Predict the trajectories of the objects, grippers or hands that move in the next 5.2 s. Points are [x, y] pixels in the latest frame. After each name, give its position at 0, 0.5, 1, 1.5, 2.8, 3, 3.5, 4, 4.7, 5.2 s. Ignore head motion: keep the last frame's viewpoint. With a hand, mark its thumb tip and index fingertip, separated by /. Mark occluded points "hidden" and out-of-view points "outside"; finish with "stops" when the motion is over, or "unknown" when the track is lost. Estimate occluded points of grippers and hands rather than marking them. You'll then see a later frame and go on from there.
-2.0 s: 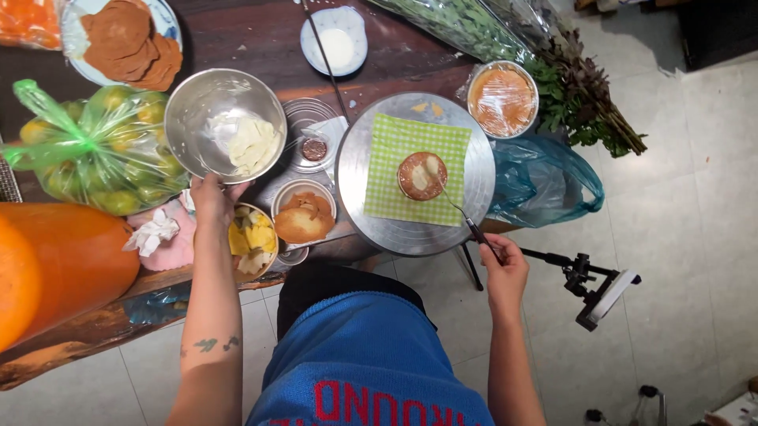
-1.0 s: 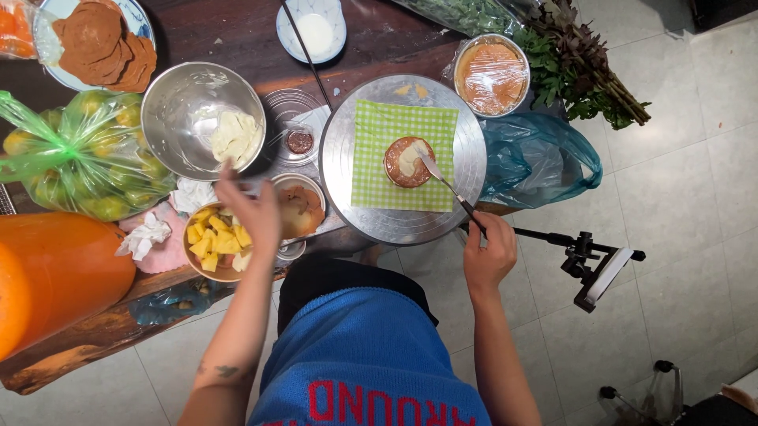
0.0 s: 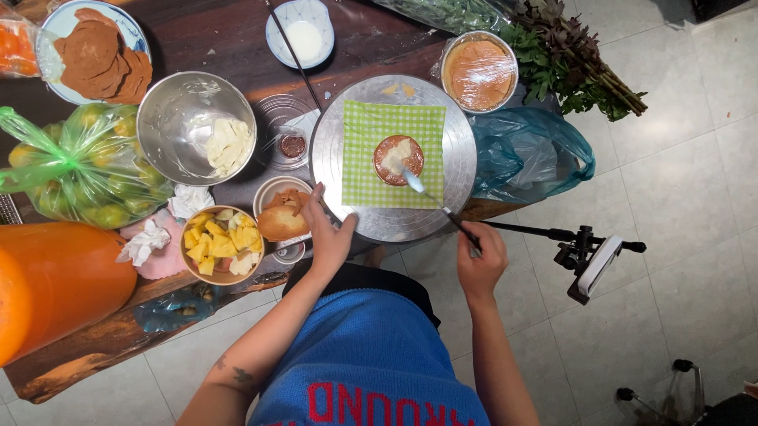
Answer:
black-handled offset spatula: [445, 211] [443, 191] [446, 189] [440, 187] [433, 190] [447, 182] [431, 186] [438, 199] [436, 181] [435, 193]
left hand: [352, 217]/[318, 186] [343, 206]/[305, 172] [347, 190]/[313, 155] [387, 186]/[362, 156] [356, 174]/[348, 157] [356, 174]/[348, 158] [345, 160]/[342, 145] [337, 141]/[335, 127] [330, 155]/[318, 137] [327, 148]/[319, 132]
right hand: [460, 232]/[464, 224] [458, 210]/[462, 202] [462, 208]/[463, 203] [457, 204]/[459, 197] [450, 208]/[452, 200] [460, 203]/[463, 195] [450, 203]/[453, 196] [459, 215]/[462, 208] [458, 194]/[460, 189] [454, 206]/[455, 200]

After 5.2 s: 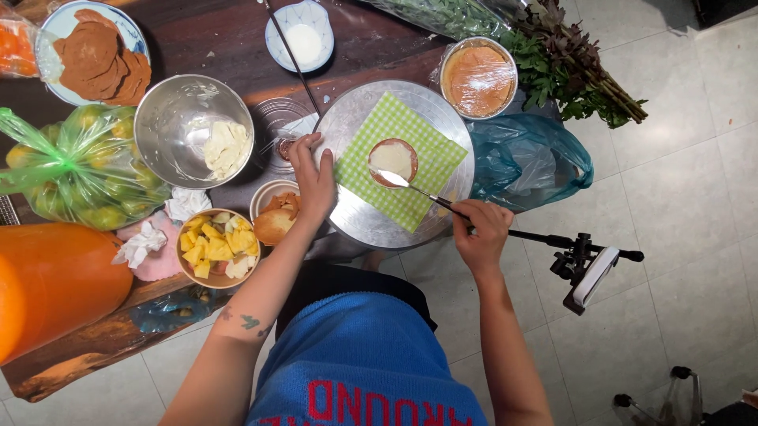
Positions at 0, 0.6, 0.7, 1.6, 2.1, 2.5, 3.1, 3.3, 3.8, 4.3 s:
black-handled offset spatula: [435, 199] [450, 181] [444, 186] [443, 192] [440, 190] [433, 188] [442, 183] [430, 189] [439, 178] [435, 201]
left hand: [327, 153]/[319, 136] [327, 157]/[319, 142] [326, 157]/[319, 142] [326, 158]/[320, 143] [326, 158]/[320, 143] [325, 158]/[319, 143] [318, 139]/[312, 123] [311, 159]/[305, 144] [320, 187]/[304, 174] [315, 174]/[292, 155]
right hand: [454, 212]/[455, 207] [464, 198]/[466, 193] [461, 202]/[463, 196] [459, 210]/[462, 203] [452, 208]/[457, 201] [448, 205]/[451, 198] [457, 200]/[461, 195] [450, 205]/[453, 199] [455, 196]/[459, 190] [453, 216]/[458, 209]

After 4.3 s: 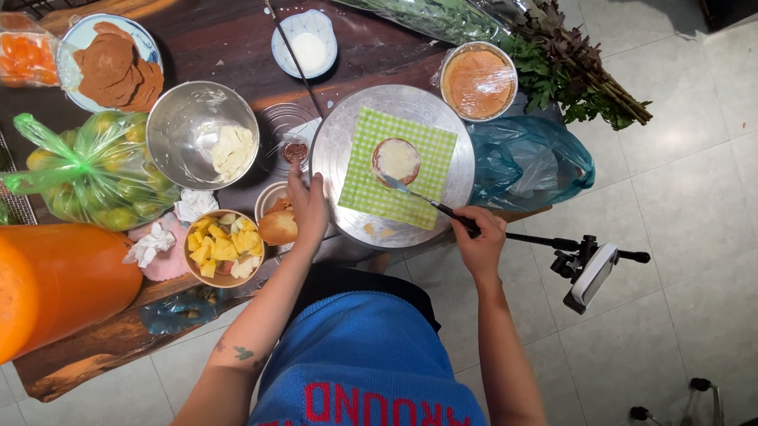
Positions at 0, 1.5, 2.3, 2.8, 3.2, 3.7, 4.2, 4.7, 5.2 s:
black-handled offset spatula: [435, 205] [464, 213] [441, 197] [458, 186] [452, 174] [441, 181] [466, 191] [449, 200] [454, 181]
small round cake layer: [396, 162] [396, 161] [400, 166] [401, 169] [402, 171] stops
left hand: [317, 178]/[295, 160] [556, 421]/[569, 388] [383, 242]/[383, 239] [362, 234]/[365, 236] [348, 230]/[336, 218] [332, 213]/[314, 196] [319, 195]/[295, 180] [323, 199]/[298, 185] [328, 201]/[301, 187]
right hand: [452, 219]/[457, 212] [474, 232]/[483, 226] [459, 211]/[462, 203] [476, 202]/[480, 194] [475, 187]/[477, 179] [461, 191]/[463, 182] [485, 203]/[487, 195] [475, 207]/[474, 203] [475, 192]/[475, 186]

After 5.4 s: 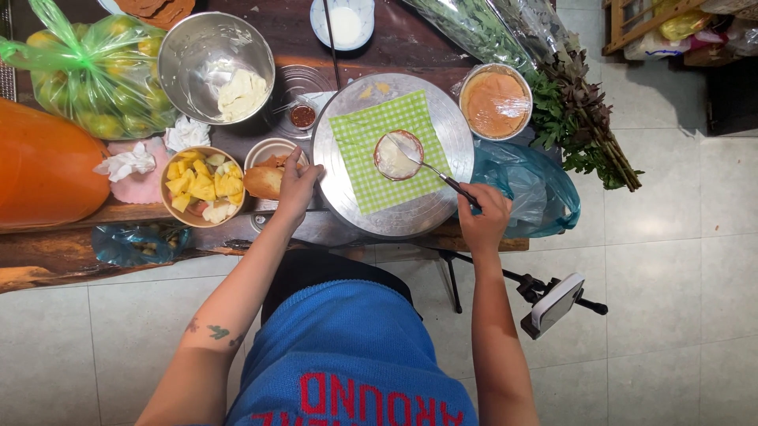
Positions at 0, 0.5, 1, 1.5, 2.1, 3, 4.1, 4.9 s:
steel mixing bowl with cream: [216, 69] [218, 78] [229, 80] [183, 54] [205, 53] [218, 77] [207, 69] [207, 69]
black-handled offset spatula: [444, 178] [440, 168] [340, 131] [306, 121] [304, 147] [425, 176] [426, 194] [424, 189]
left hand: [319, 169]/[297, 150] [240, 142]/[206, 136] [221, 134]/[195, 109] [176, 133]/[131, 82] [186, 129]/[139, 75] [209, 120]/[201, 107] [322, 208]/[311, 196] [336, 211]/[328, 206]
right hand: [461, 195]/[463, 187] [457, 194]/[463, 180] [363, 146]/[365, 135] [333, 130]/[332, 121] [330, 156]/[323, 153] [445, 202]/[441, 191] [434, 218]/[438, 208] [431, 215]/[437, 206]

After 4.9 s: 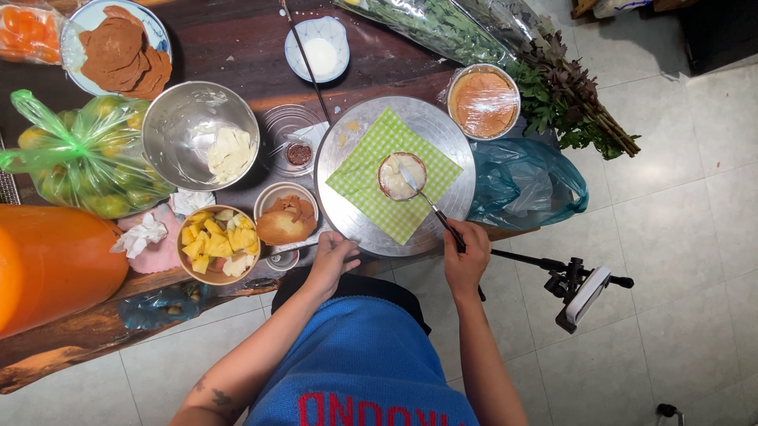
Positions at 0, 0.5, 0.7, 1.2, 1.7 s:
black-handled offset spatula: [435, 208] [451, 205] [437, 205] [434, 209] [446, 205]
left hand: [352, 243]/[342, 239] [345, 235]/[333, 231] [341, 229]/[329, 227] [342, 231]/[330, 228] [340, 225]/[328, 222]

